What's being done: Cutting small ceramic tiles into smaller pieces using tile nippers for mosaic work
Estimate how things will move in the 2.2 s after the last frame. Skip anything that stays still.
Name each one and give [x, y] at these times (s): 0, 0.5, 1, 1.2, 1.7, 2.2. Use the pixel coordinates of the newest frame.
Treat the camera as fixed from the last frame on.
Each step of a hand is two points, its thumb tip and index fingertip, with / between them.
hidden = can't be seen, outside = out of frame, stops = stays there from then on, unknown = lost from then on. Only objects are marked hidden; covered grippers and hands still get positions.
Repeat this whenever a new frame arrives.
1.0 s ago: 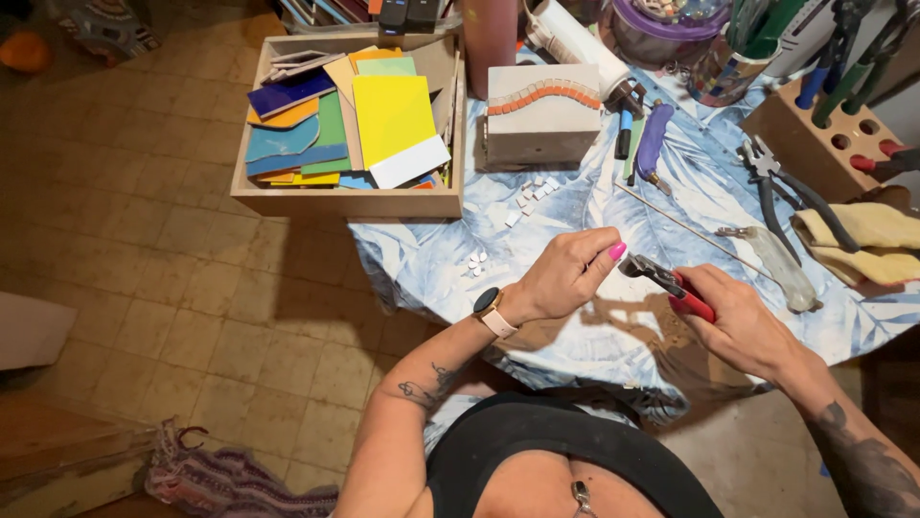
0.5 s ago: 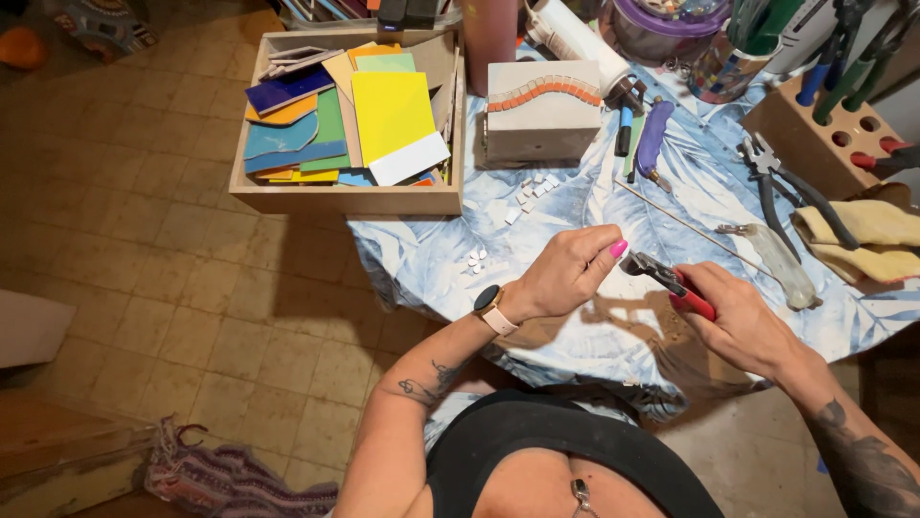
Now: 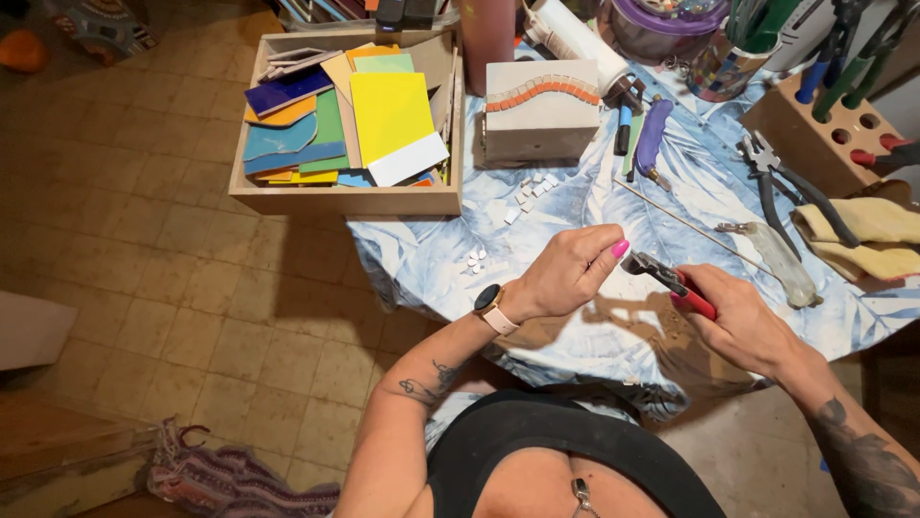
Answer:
left hand: [623, 246]/[604, 262] [621, 246]/[602, 263] [620, 235]/[602, 252] [617, 237]/[600, 254] [615, 239]/[599, 255] [610, 231]/[601, 253]
right hand: [680, 302]/[671, 284] [679, 301]/[673, 285] [681, 295]/[671, 266] [681, 298]/[670, 264] [677, 299]/[667, 267] [670, 289]/[663, 261]

